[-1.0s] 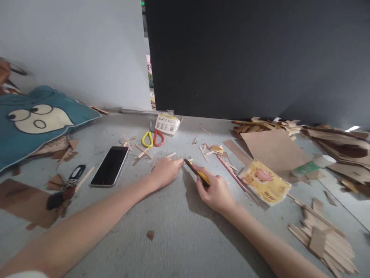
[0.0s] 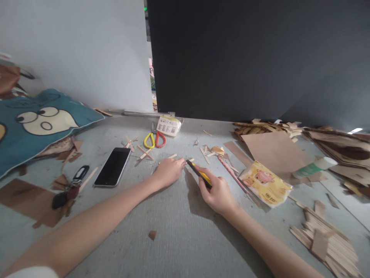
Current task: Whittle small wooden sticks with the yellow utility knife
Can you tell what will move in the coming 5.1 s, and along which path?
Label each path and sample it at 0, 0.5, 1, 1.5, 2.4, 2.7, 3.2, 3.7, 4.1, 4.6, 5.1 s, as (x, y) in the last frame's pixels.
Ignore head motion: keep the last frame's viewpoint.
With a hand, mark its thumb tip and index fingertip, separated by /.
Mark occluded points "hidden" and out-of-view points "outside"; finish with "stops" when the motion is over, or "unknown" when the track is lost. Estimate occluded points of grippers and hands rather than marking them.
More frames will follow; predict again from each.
yellow and black utility knife: (199, 173) (200, 173) (200, 173) (199, 173) (203, 159) (203, 159) (197, 159) (196, 165) (197, 169) stops
small flat wooden stick: (188, 161) (189, 162) (189, 163) (188, 159) (184, 153) (184, 151) (183, 149) (184, 156) (182, 160) stops
left hand: (184, 164)/(182, 168) (184, 164)/(182, 168) (185, 166)/(185, 169) (184, 163)/(180, 167) (181, 154)/(179, 162) (180, 153)/(179, 161) (180, 152)/(178, 160) (181, 157)/(180, 164) (177, 161)/(177, 167) stops
right hand: (201, 179)/(194, 168) (202, 179)/(195, 169) (201, 179)/(195, 169) (201, 178)/(194, 168) (205, 166)/(201, 159) (203, 169)/(201, 156) (201, 170)/(195, 159) (200, 173)/(195, 161) (201, 174)/(194, 163) (200, 175)/(193, 164) (198, 176)/(191, 167)

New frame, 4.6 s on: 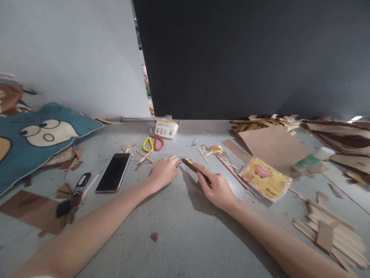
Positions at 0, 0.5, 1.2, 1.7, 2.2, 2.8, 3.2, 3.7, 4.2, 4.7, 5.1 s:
yellow and black utility knife: (195, 170) (194, 171) (193, 170) (193, 170) (192, 169) (193, 168) (191, 168) (192, 166) (202, 164) (199, 170) (208, 157)
small flat wooden stick: (181, 161) (183, 160) (184, 161) (183, 160) (184, 160) (184, 159) (184, 159) (183, 158) (183, 151) (183, 150) (189, 157)
left hand: (175, 164)/(177, 169) (176, 165)/(179, 168) (173, 166)/(179, 166) (179, 162)/(180, 165) (180, 162)/(180, 165) (180, 161)/(180, 165) (180, 161)/(180, 165) (179, 161)/(179, 165) (179, 154)/(179, 161) (179, 156)/(181, 162) (183, 159)/(184, 164)
right hand: (199, 175)/(192, 165) (197, 176)/(190, 167) (196, 176)/(191, 167) (196, 178)/(191, 168) (195, 175)/(190, 166) (195, 175)/(191, 166) (195, 175)/(190, 166) (195, 174)/(189, 165) (205, 172)/(199, 160) (202, 177)/(195, 165) (207, 171)/(199, 163)

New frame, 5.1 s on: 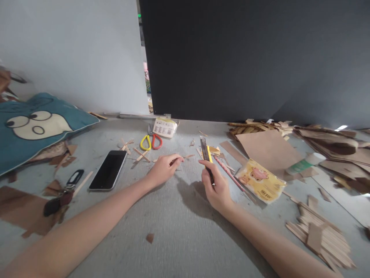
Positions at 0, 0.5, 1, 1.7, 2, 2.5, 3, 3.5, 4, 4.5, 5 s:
yellow and black utility knife: (207, 158) (193, 167) (192, 167) (190, 170) (190, 170) (190, 170) (188, 168) (195, 167) (189, 169) stops
small flat wooden stick: (187, 158) (182, 153) (182, 154) (180, 160) stops
left hand: (181, 159)/(182, 164) (177, 155)/(179, 160) (178, 157)/(180, 161) (174, 162)/(175, 163) (176, 161)/(175, 164) (175, 161)/(176, 164) (174, 162)/(176, 164) (174, 160)/(174, 161) stops
right hand: (205, 171)/(197, 163) (196, 175)/(192, 161) (196, 176)/(190, 162) (194, 177)/(188, 163) (194, 177)/(188, 163) (194, 178)/(188, 164) (191, 176)/(186, 162) (196, 176)/(191, 162) stops

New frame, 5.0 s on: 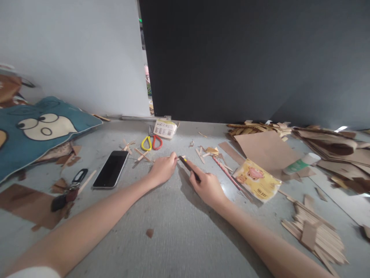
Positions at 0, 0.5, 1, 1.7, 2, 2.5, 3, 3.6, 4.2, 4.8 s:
left hand: (177, 160)/(175, 162) (176, 160)/(176, 163) (177, 161)/(176, 163) (176, 162)/(177, 164) (177, 162)/(177, 164) (178, 162)/(178, 163) (178, 165)/(176, 169) stops
right hand: (193, 174)/(187, 162) (192, 175)/(187, 163) (191, 176)/(186, 164) (191, 176)/(186, 163) (192, 178)/(187, 166) (192, 177)/(187, 164) (192, 180)/(187, 165) stops

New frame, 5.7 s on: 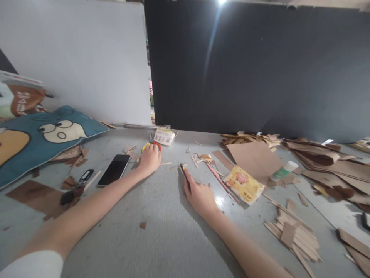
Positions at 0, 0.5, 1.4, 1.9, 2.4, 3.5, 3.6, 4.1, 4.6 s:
yellow and black utility knife: (184, 175) (184, 175) (188, 172) (192, 168) (190, 172) stops
small flat wooden stick: (176, 166) (176, 166) (176, 166) (181, 166) (182, 165) stops
left hand: (158, 153)/(159, 152) (155, 151)/(152, 153) (159, 153)/(157, 152) (175, 167)/(174, 168) (180, 165)/(179, 168) stops
right hand: (187, 184)/(186, 170) (187, 182)/(185, 169) (189, 180)/(189, 168) (194, 179)/(193, 166) (192, 181)/(190, 168) (192, 179)/(189, 168) stops

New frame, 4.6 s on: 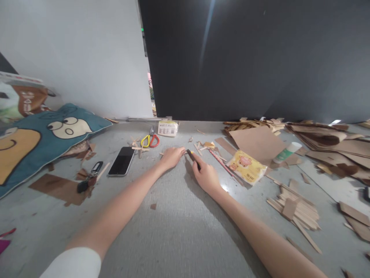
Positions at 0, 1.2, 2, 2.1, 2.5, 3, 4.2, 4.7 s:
yellow and black utility knife: (193, 158) (194, 159) (192, 159) (191, 158) (193, 158) (212, 144) (205, 144) (200, 152)
right hand: (195, 163)/(192, 155) (195, 163)/(192, 155) (193, 164)/(192, 156) (193, 165)/(192, 156) (193, 165)/(193, 156) (210, 152)/(206, 152) (207, 151)/(205, 157) (200, 157)/(199, 152)

